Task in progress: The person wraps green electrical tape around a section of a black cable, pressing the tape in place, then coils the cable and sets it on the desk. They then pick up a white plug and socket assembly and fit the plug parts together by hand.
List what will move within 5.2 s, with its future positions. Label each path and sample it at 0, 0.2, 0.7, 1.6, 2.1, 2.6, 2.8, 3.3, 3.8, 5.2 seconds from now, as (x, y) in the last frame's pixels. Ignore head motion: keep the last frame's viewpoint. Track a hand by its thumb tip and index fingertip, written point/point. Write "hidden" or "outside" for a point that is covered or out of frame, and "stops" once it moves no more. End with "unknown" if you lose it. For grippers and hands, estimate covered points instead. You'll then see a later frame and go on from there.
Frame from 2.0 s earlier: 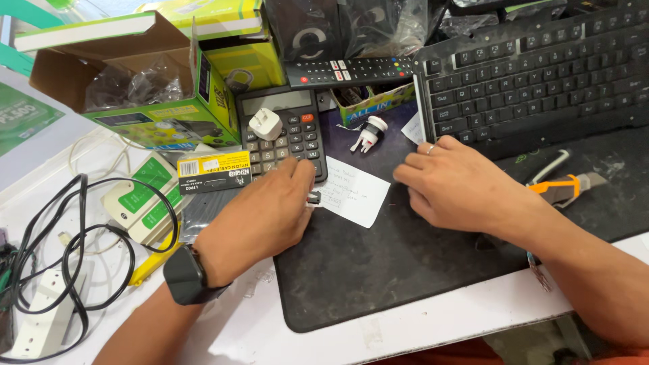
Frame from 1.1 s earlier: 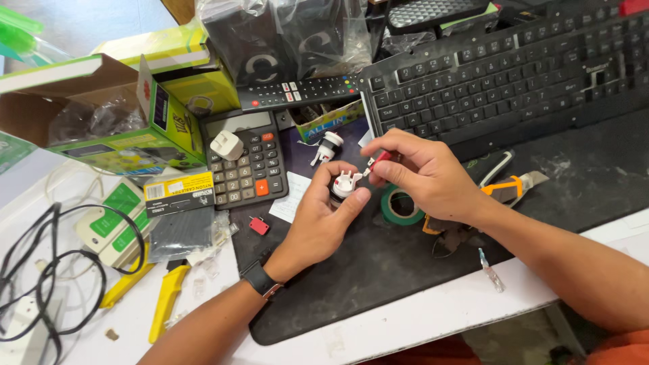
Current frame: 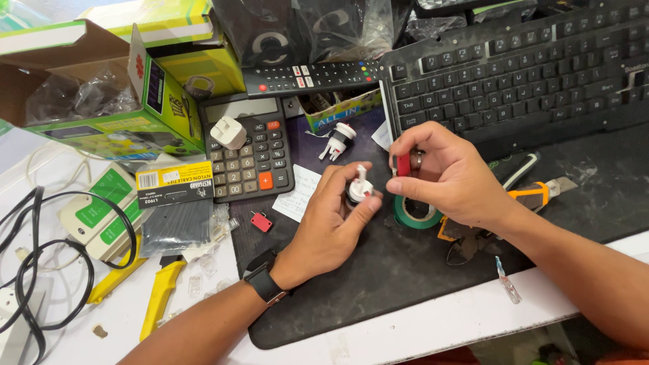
white and black push button with red cap: (359, 189) (363, 196) (360, 196) (358, 199) (361, 199) (356, 205) (355, 207) (352, 209) (356, 223) (370, 227)
red and black microswitch: (403, 164) (397, 165) (386, 181) (384, 191) (379, 189) (373, 199) (372, 201) (366, 204) (370, 220) (382, 226)
left hand: (377, 202)/(371, 166) (384, 211)/(368, 180) (389, 215)/(365, 182) (378, 211)/(366, 183) (379, 215)/(368, 186) (373, 211)/(362, 199) (370, 212)/(359, 203) (364, 212)/(356, 205) (369, 226)/(360, 215) (388, 243)/(375, 215)
right hand: (395, 184)/(397, 153) (401, 178)/(394, 153) (398, 192)/(386, 166) (396, 199)/(394, 190) (389, 197)/(382, 185) (382, 208)/(381, 193) (380, 213)/(382, 200) (380, 214)/(373, 201) (380, 230)/(361, 212) (393, 228)/(379, 220)

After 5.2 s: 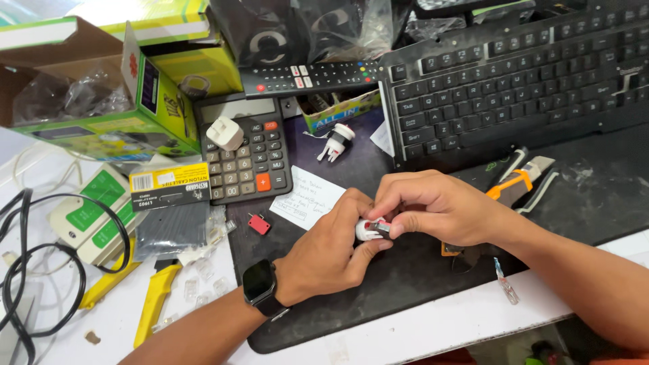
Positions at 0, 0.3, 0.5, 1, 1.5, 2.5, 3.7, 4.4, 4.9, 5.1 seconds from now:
white and black push button with red cap: (369, 229) (368, 224) (364, 216) (384, 220) (370, 208) (376, 218) stops
white and black push button with red cap: (337, 142) (337, 142) (337, 142) (337, 142) (337, 142) (337, 142) (387, 185) (383, 175) (375, 166) (373, 169)
red and black microswitch: (380, 228) (376, 222) (381, 204) (383, 194) (366, 190) hidden hidden hidden hidden hidden
red and black microswitch: (260, 224) (260, 224) (260, 224) (260, 224) (298, 210) (369, 184) hidden (406, 160) (404, 153) (401, 153)
left hand: (386, 244)/(374, 217) (387, 237)/(373, 208) (382, 235)/(371, 193) (389, 244)/(387, 209) (276, 204)/(282, 193) (353, 173)/(353, 154) (363, 174)/(369, 171) (358, 166)/(359, 164) (353, 158)/(355, 159) (351, 159)/(355, 152)
right hand: (392, 230)/(377, 222) (388, 221)/(378, 215) (395, 202)/(381, 193) (398, 188)/(388, 185) (384, 190)/(380, 184) (366, 200)/(360, 176) (410, 178)/(378, 163) (402, 174)/(386, 154) (396, 171)/(388, 144) (394, 173)/(389, 140)

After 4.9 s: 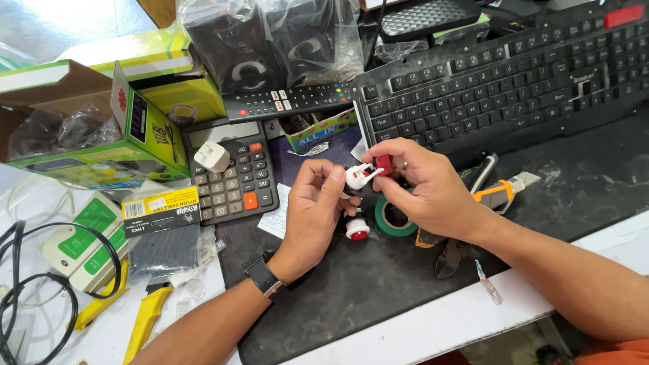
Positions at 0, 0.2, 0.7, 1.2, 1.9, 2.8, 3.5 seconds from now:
white and black push button with red cap: (358, 178) (356, 181) (354, 181) (352, 179) (348, 171) (356, 177) (347, 195)
red and black microswitch: (383, 164) (380, 165) (379, 168) (388, 157) (386, 154) (381, 162) (368, 188)
left hand: (337, 172)/(340, 173) (336, 174)/(340, 167) (331, 174)/(337, 168) (331, 173)/(339, 176) (351, 183)/(344, 161) (361, 196)/(345, 174) (359, 204)/(349, 184)
right hand: (379, 182)/(369, 157) (378, 184)/(370, 153) (378, 186)/(368, 164) (390, 173)/(373, 148) (391, 161)/(383, 141) (387, 171)/(386, 151) (372, 200)/(377, 188)

